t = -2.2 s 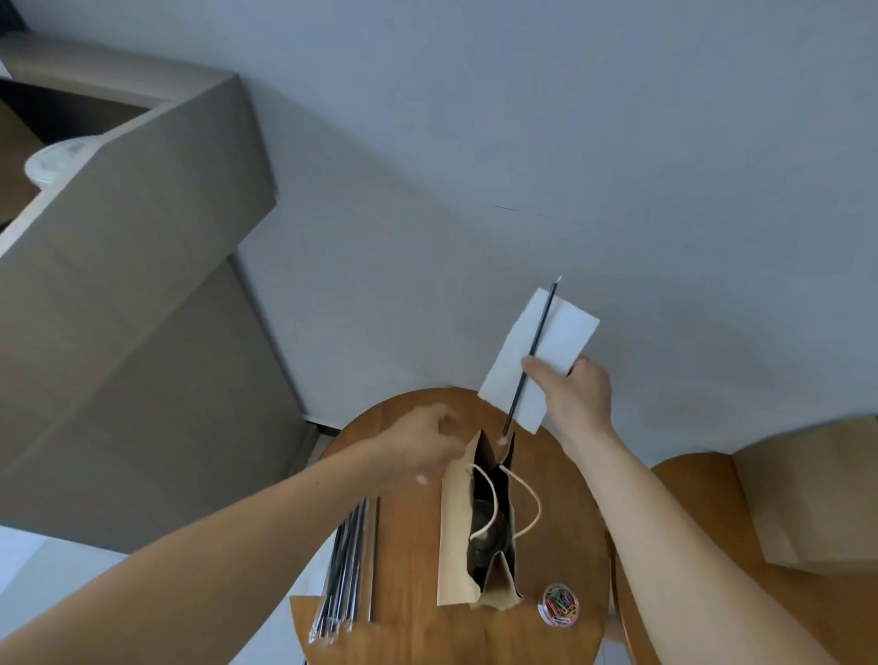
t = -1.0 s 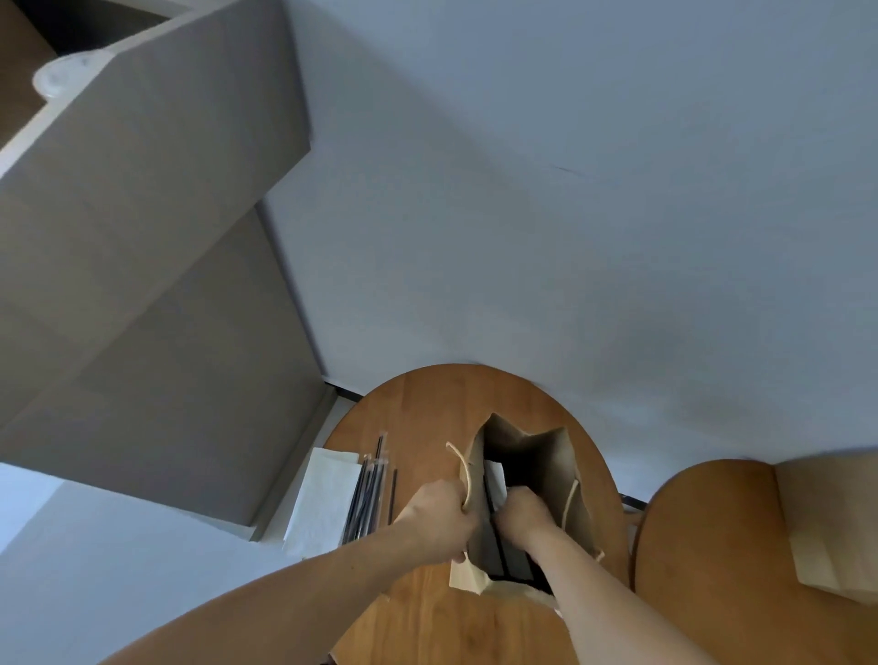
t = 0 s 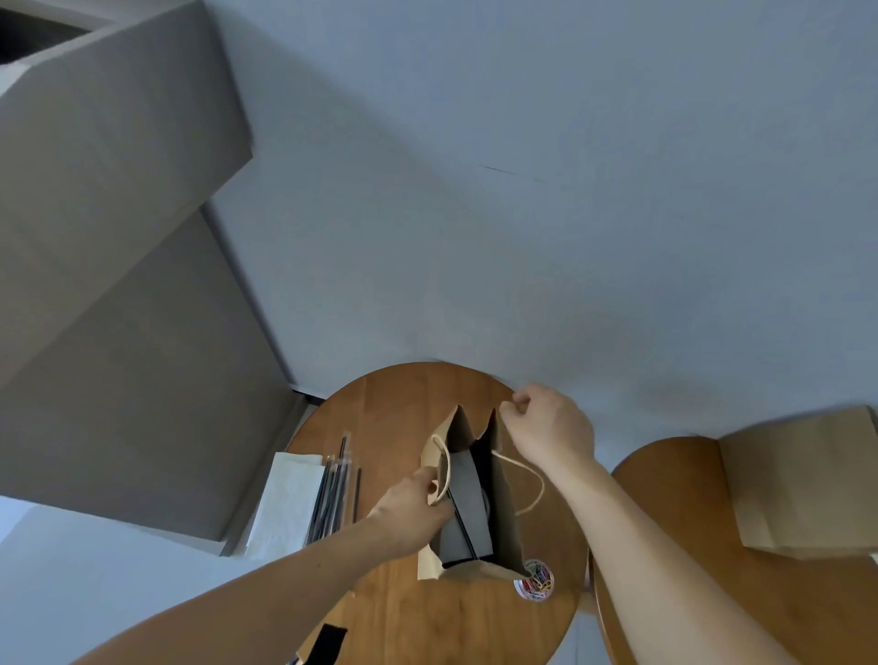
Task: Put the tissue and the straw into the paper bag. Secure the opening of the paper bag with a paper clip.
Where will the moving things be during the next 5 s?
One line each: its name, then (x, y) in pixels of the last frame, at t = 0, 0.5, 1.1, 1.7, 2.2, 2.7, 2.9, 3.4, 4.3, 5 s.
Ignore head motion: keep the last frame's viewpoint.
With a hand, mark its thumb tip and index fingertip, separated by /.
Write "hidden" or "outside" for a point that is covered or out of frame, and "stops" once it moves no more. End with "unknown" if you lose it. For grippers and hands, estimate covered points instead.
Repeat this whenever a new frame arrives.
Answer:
brown paper bag: (471, 500) (471, 505) (474, 501) (465, 499) (468, 517) (467, 501) (463, 502) (482, 488) (497, 490) (469, 503)
left hand: (448, 500)/(445, 484) (444, 538)/(441, 556) (469, 553)/(446, 544) (501, 531)/(468, 513) (443, 489)/(451, 493) (439, 460)/(445, 472) (449, 470)/(452, 479) (453, 451)/(453, 459) (458, 459)/(457, 476) (458, 472)/(463, 463)
right hand: (508, 398)/(516, 399) (499, 484)/(492, 499) (488, 624)/(500, 543) (471, 577)/(483, 504) (514, 478)/(512, 433) (502, 445)/(505, 444) (490, 472)/(492, 456) (553, 432)/(548, 425) (539, 574)/(532, 581) (484, 470)/(487, 469)

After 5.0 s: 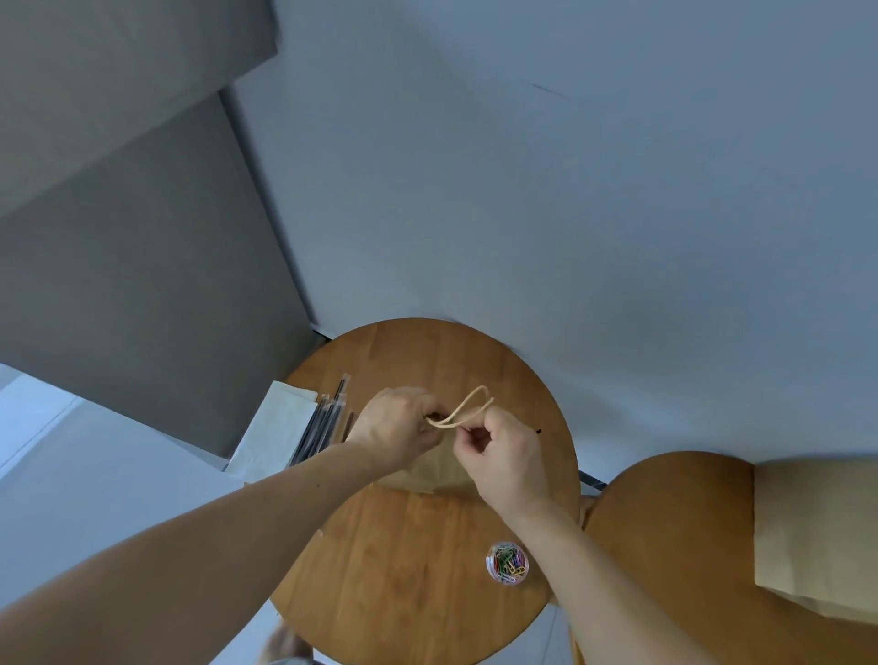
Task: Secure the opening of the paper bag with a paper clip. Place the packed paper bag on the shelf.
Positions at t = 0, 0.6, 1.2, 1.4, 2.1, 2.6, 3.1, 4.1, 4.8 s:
left hand: (438, 431)/(445, 423) (443, 408)/(435, 414) (444, 408)/(433, 420) (441, 407)/(434, 421) (444, 415)/(435, 427) (389, 437)/(384, 379) (369, 426)/(372, 441) unknown
right hand: (464, 433)/(466, 433) (471, 407)/(463, 402) (457, 406)/(458, 398) (454, 408)/(459, 402) (448, 417)/(454, 412) (498, 460)/(517, 410) (515, 431)/(510, 436) outside unknown

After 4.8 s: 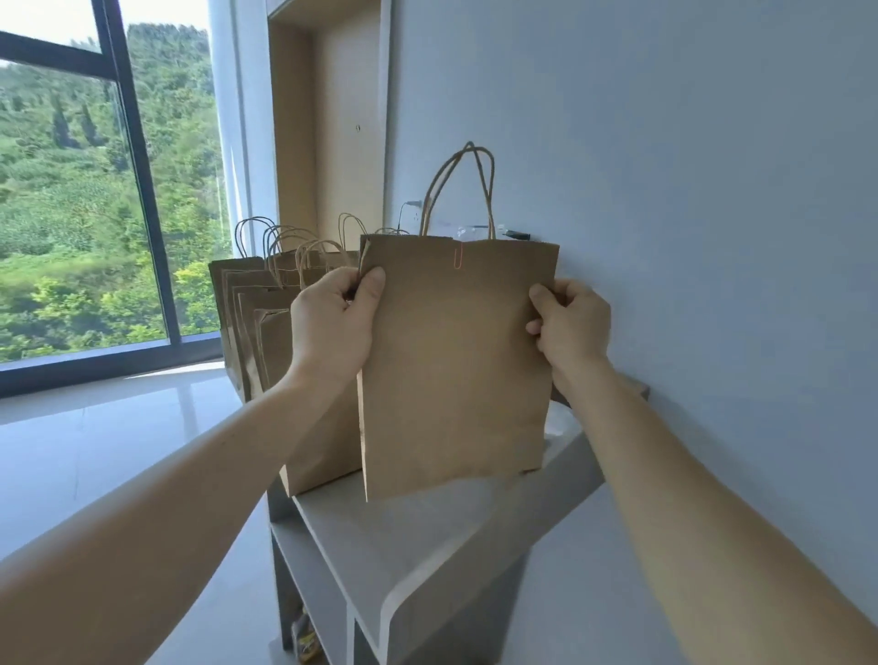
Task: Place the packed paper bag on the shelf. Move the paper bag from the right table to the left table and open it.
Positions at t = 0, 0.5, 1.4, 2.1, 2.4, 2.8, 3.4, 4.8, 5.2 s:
brown paper bag: (456, 363) (427, 386) (481, 389) (489, 369) stops
left hand: (374, 269)/(373, 294) (368, 317)/(363, 341) (438, 337)/(421, 353) (480, 346)/(467, 305) (589, 435)/(574, 410) (762, 601)/(738, 542) outside outside outside
right hand: (538, 283)/(537, 285) (485, 316)/(482, 318) (520, 315)/(511, 320) (550, 352)/(564, 340) (630, 456)/(644, 430) (794, 644)/(819, 603) outside unknown

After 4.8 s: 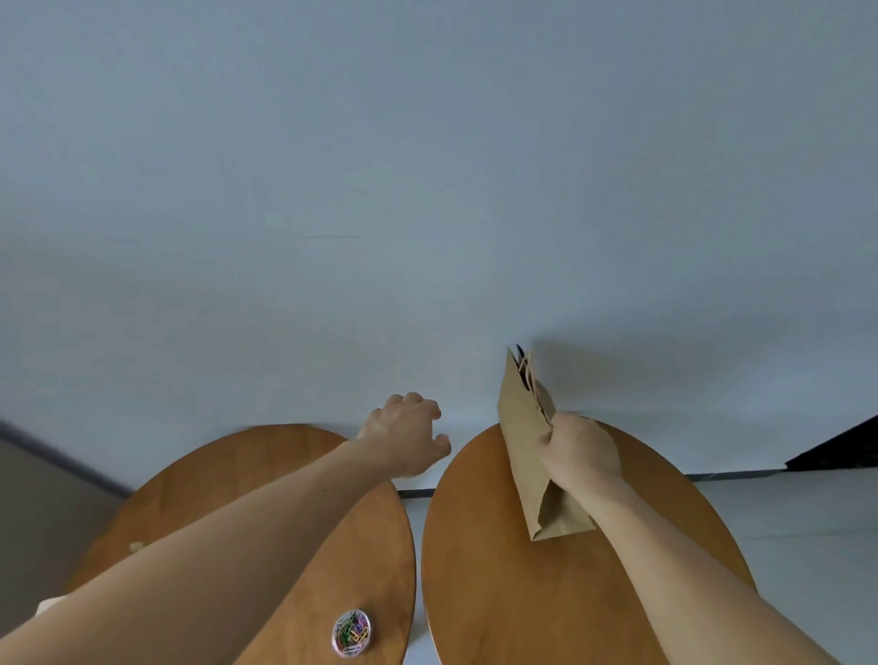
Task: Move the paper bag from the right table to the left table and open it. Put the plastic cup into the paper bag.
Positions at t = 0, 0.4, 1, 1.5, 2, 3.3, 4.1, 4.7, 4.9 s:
brown paper bag: (539, 452) (197, 537) (67, 649) (116, 616) (151, 600) (173, 610) stops
left hand: (446, 430)/(437, 406) (254, 479)/(256, 446) (107, 613)/(124, 567) (148, 628)/(149, 573) (139, 604)/(141, 607) (17, 509)/(22, 460) outside outside outside
right hand: (548, 432)/(556, 445) (307, 474)/(301, 491) (121, 646)/(161, 645) (171, 611)/(170, 598) (170, 578)/(196, 570) (134, 479)/(153, 435) outside outside outside

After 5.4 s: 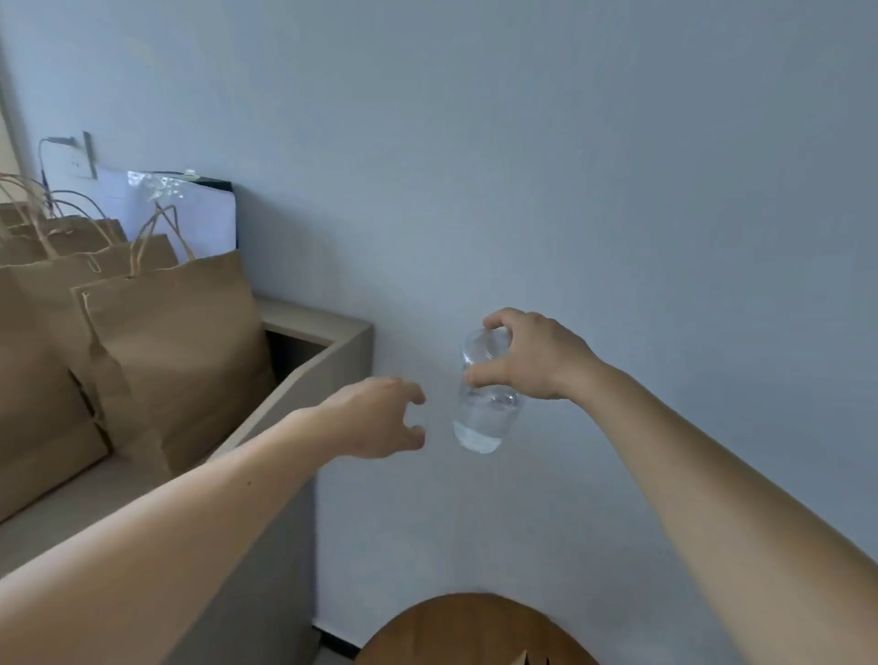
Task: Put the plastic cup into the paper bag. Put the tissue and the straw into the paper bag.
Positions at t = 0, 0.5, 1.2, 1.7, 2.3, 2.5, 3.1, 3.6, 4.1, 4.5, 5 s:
clear plastic cup with lid: (488, 394) (589, 603) (557, 648) outside outside outside outside outside stops
left hand: (426, 427)/(424, 391) outside/(524, 625) outside outside outside outside outside outside outside outside outside
right hand: (463, 374)/(481, 322) (568, 601)/(580, 533) (542, 641)/(568, 584) outside/(549, 626) outside outside outside (497, 634)/(498, 635) outside outside outside

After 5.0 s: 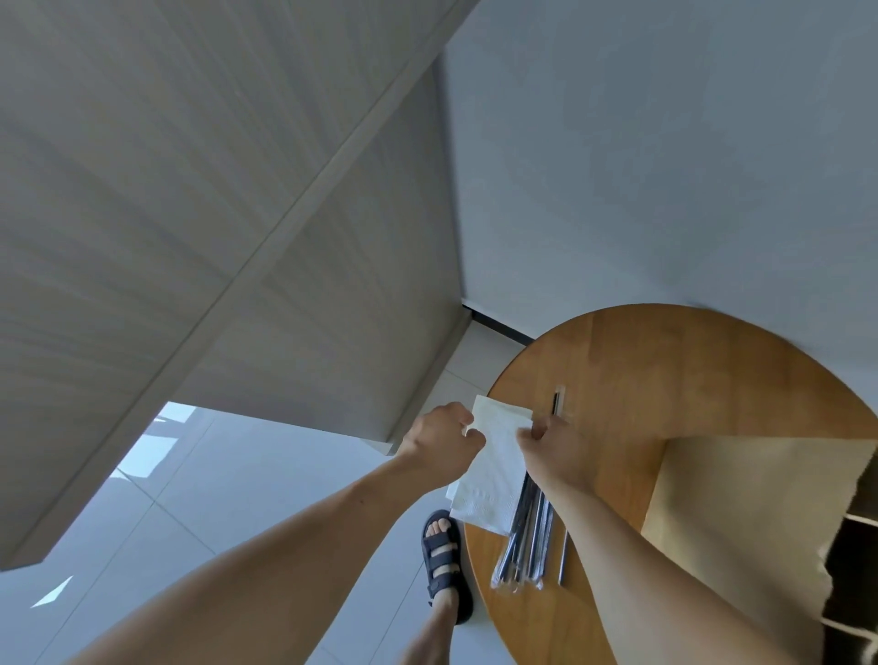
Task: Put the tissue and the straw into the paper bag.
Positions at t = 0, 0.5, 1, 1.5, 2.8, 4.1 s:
brown paper bag: (768, 542) (768, 542) (768, 542) (768, 542) (768, 542) (815, 627)
white tissue: (491, 466) (533, 451) (517, 440) (596, 393) outside outside
wrapped black straw: (564, 548) (564, 548) (580, 513) (602, 412) outside outside
left hand: (472, 428)/(469, 414) (515, 424)/(512, 429) (504, 415)/(508, 421) (576, 366)/(564, 386) outside (783, 542)/(771, 562)
right hand: (523, 425)/(529, 442) (560, 400)/(565, 406) (570, 505)/(578, 516) (585, 414)/(593, 408) outside (877, 588)/outside

